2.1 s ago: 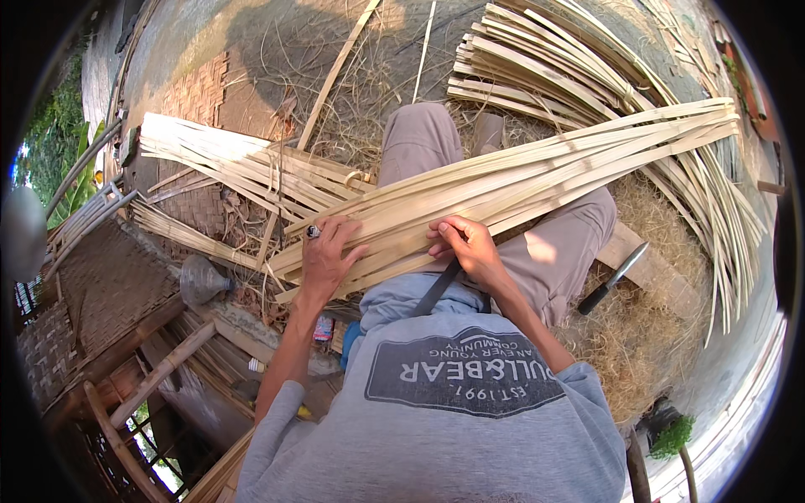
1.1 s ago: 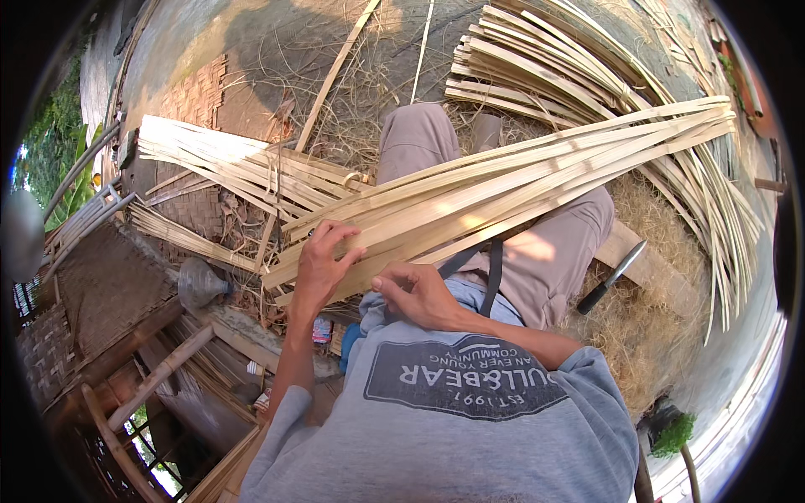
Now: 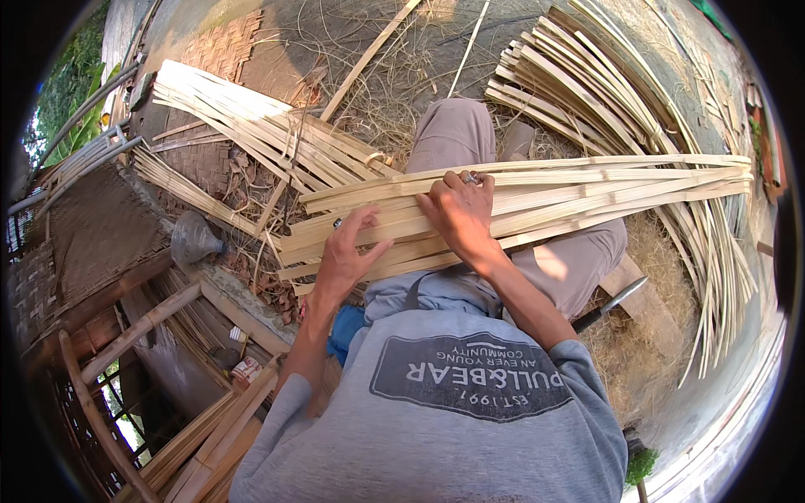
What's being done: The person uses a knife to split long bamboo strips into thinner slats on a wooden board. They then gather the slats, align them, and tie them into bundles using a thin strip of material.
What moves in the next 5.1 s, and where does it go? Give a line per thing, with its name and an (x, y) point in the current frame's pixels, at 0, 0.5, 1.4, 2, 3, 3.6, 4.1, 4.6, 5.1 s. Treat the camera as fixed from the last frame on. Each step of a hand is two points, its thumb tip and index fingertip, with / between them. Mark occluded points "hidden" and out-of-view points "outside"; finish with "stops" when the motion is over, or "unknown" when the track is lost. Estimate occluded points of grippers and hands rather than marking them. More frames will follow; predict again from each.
bundle of long bamboo slats: (516, 205) (498, 208) (508, 209) (516, 205) (582, 203) (591, 202) (595, 201) (588, 204) (596, 213)
thin bamboo tying strip: hidden hidden hidden (300, 144) (656, 248) (573, 246) (628, 217) (618, 202) (569, 202)
left hand: (384, 236)/(375, 212) (259, 211)/(288, 204) (312, 236)/(313, 239) (298, 177)/(302, 188) (542, 176)/(529, 150) (524, 231)/(519, 231) (509, 230)/(509, 235) (509, 248)/(495, 238) (516, 254)/(515, 222)
right hand: (422, 201)/(433, 202) (457, 167)/(472, 169) (457, 190)/(468, 177) (535, 172)/(535, 175) (631, 227)/(608, 212) (566, 241)/(550, 223) (619, 245)/(613, 238) (619, 200)/(618, 207) (597, 215)/(598, 208)

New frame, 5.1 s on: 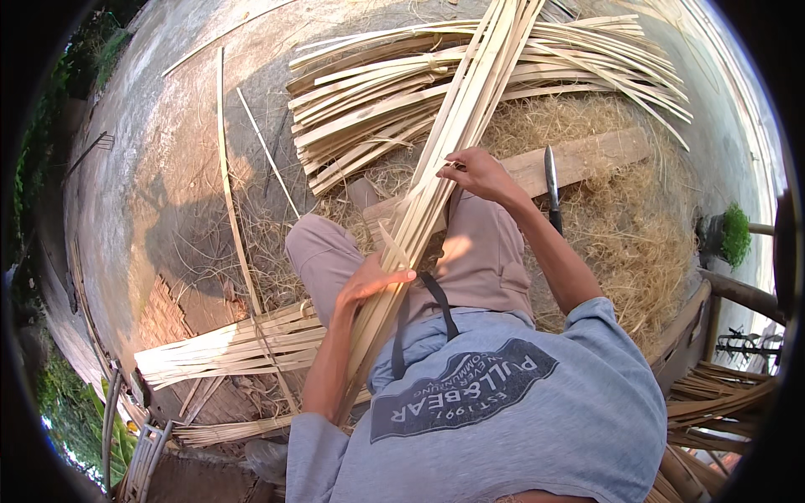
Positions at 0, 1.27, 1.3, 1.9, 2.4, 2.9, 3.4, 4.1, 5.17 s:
bundle of long bamboo slats: (435, 180) (440, 166) (439, 166) (419, 157) (393, 181) (405, 185) (409, 202) (411, 208) (412, 208)
thin bamboo tying strip: (409, 201) (435, 142) (438, 141) (492, 170) (321, 246) (405, 251) (389, 252) (399, 243) (401, 246)
left hand: (417, 276)/(407, 252) (396, 262)/(418, 275) (395, 261)/(418, 275) (389, 273)/(385, 267) (369, 252)/(367, 252) (383, 254)/(381, 242) (398, 258)/(391, 243) (398, 244)/(390, 239) (408, 262)/(397, 244)
right hand: (432, 183)/(434, 174) (450, 142)/(465, 130) (449, 142)/(464, 130) (470, 176)/(452, 198) (392, 255)/(414, 265) (427, 269)/(430, 258) (385, 244)/(372, 247) (425, 249)/(425, 243) (415, 251)/(419, 254)

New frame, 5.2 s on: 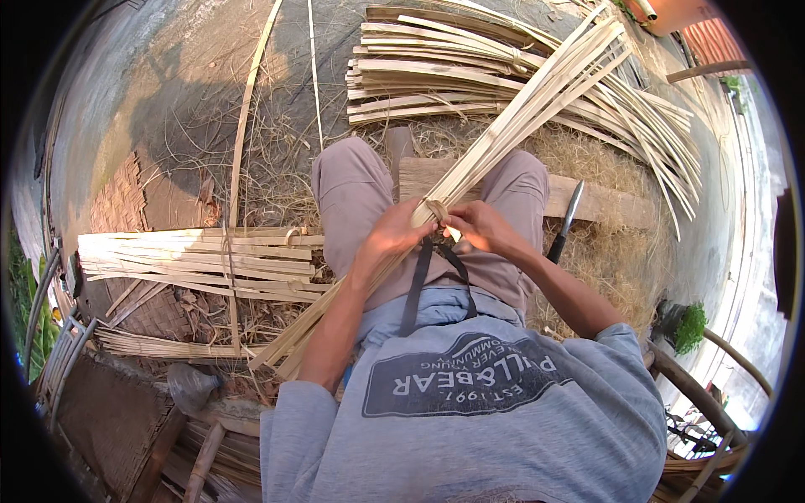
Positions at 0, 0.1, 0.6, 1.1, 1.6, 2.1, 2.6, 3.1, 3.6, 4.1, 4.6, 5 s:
thin bamboo tying strip: (435, 209) (435, 208) (433, 194) (436, 187) (442, 189) (442, 191) (446, 193) (439, 197) (448, 195) (430, 199) (425, 200) (423, 201)
left hand: (439, 228)/(429, 205) (439, 225)/(429, 196) (422, 186)/(427, 183) (426, 181)/(421, 211) (437, 173)/(442, 206) (449, 181)/(442, 208) (448, 179)/(439, 210) (455, 194)/(445, 211) (454, 190)/(447, 204) (426, 219)/(414, 198) (423, 218)/(415, 199) (426, 224)/(414, 199)
right hand: (448, 219)/(448, 224) (445, 223)/(442, 231) (434, 198)/(441, 201) (436, 190)/(442, 190) (437, 191)/(442, 191) (440, 195)/(444, 191) (443, 200)/(446, 199) (440, 204)/(439, 207) (442, 209)/(449, 191) (437, 208)/(439, 188) (436, 212)/(439, 196) (434, 212)/(437, 199)

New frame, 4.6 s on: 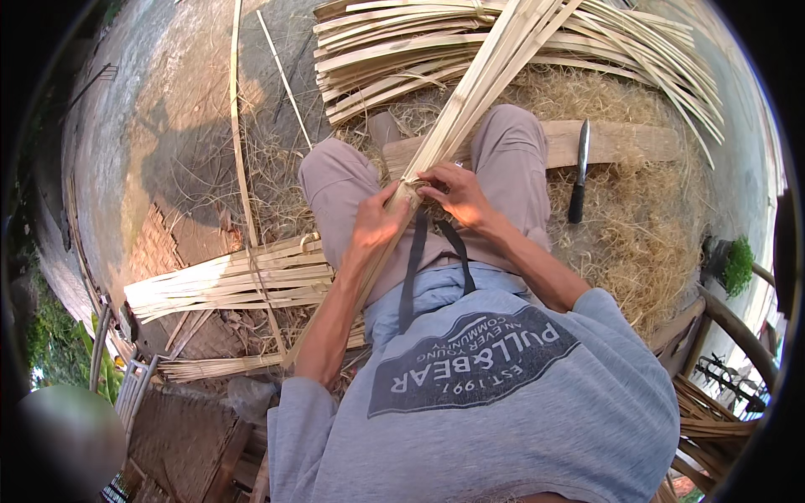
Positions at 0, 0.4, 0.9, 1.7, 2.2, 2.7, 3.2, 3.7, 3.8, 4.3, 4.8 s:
bundle of long bamboo slats: (436, 148) (433, 155) (435, 149) (431, 156) (450, 139) (456, 127) (431, 125) (476, 82) (495, 61) (483, 122) (405, 49)
thin bamboo tying strip: (410, 184) (409, 185) (411, 183) (406, 189) (410, 191) (368, 253) (344, 274) (376, 205) (392, 178) (410, 200) (351, 194)
left hand: (412, 202)/(402, 185) (416, 208)/(403, 184) (399, 192)/(398, 176) (413, 217)/(386, 190) (403, 212)/(383, 189) (370, 286)/(340, 247) (343, 334)/(310, 306) (344, 274)/(323, 261) (352, 257)/(331, 243) (370, 278)/(344, 261) (354, 268)/(332, 258)
right hand: (423, 193)/(422, 176) (420, 194)/(420, 180) (425, 191)/(426, 174) (419, 198)/(421, 189) (418, 206)/(417, 194) (482, 73)/(455, 73) (441, 77)/(428, 85) (503, 22)/(483, 24) (535, 17)/(510, 16) (517, 70)/(513, 76) outside

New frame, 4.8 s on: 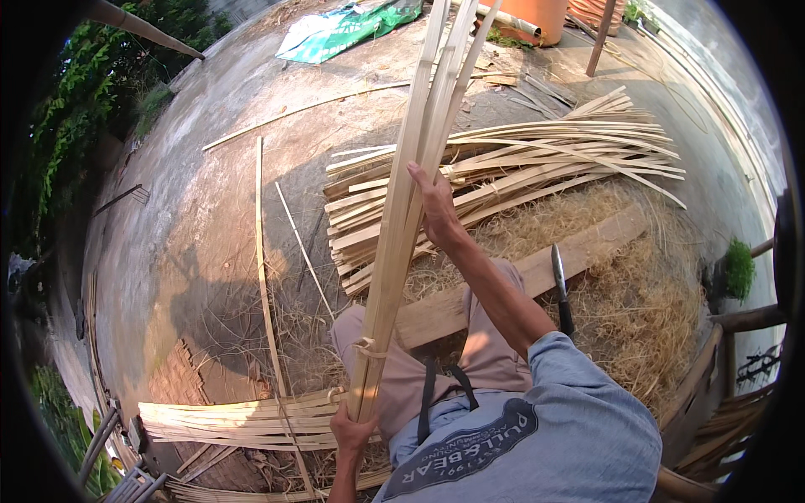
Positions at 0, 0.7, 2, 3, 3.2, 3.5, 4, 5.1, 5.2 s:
bundle of long bamboo slats: (398, 239) (375, 146) stops
thin bamboo tying strip: (371, 350) (377, 148) stops
bundle of long bamboo slats: (245, 423) (245, 423) (245, 423) (254, 435) (247, 434) (239, 434) (244, 413) (332, 324) (324, 328)
single narrow bamboo sliver: hidden hidden (325, 369) (306, 338) stops
left hand: (377, 410)/(358, 403) (425, 239)/(400, 230) (343, 388)/(349, 389) (285, 463)/(291, 457) (280, 458)/(288, 451) (281, 468)/(289, 460) (314, 450)/(315, 450) (280, 330)/(283, 328) (283, 326)/(287, 322)
right hand: (415, 161)/(407, 165) (577, 301)/(567, 303) (325, 350)/(329, 350) (283, 425)/(291, 409) (294, 458)/(295, 424) (328, 465)/(304, 433) (348, 401)/(335, 382) (635, 177)/(641, 152) (641, 195)/(646, 184)

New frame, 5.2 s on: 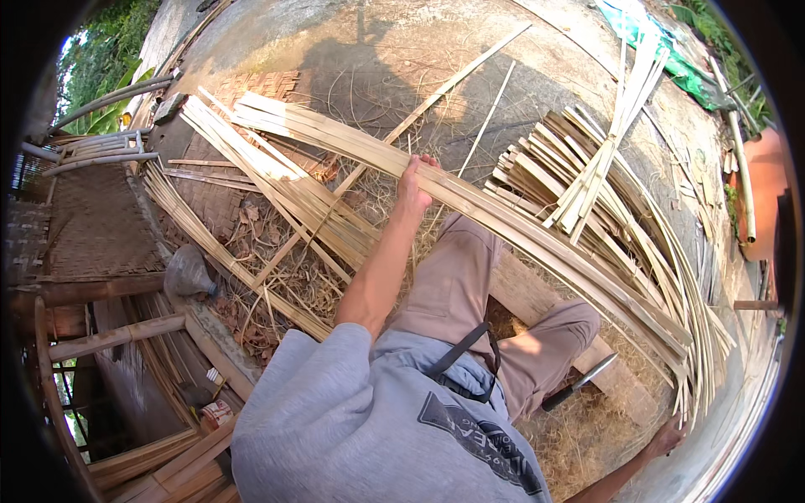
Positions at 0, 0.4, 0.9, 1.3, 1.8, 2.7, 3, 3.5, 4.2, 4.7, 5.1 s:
bundle of long bamboo slats: (465, 201) (537, 268) (554, 271) (533, 305) (525, 297) (537, 295) (563, 266) (481, 261) (473, 269) (472, 301) (473, 311)
left hand: (418, 155)/(423, 156) (620, 307)/(623, 315) (501, 245)/(497, 191) (466, 290)/(483, 250) (469, 290)/(494, 255) (364, 250)/(387, 216) (377, 257)/(393, 227) (418, 273)/(438, 236) (258, 253)/(276, 247) (263, 211)/(268, 211) (347, 205)/(347, 204)
right hand: (681, 409)/(688, 408) (541, 266)/(543, 247) (650, 340)/(644, 319) (630, 345)/(623, 330) (554, 296)/(562, 293) (643, 316)/(638, 302) (666, 288)/(659, 268) (584, 241)/(595, 231) (510, 252)/(515, 239) (521, 271)/(523, 257) (575, 304)/(577, 296)

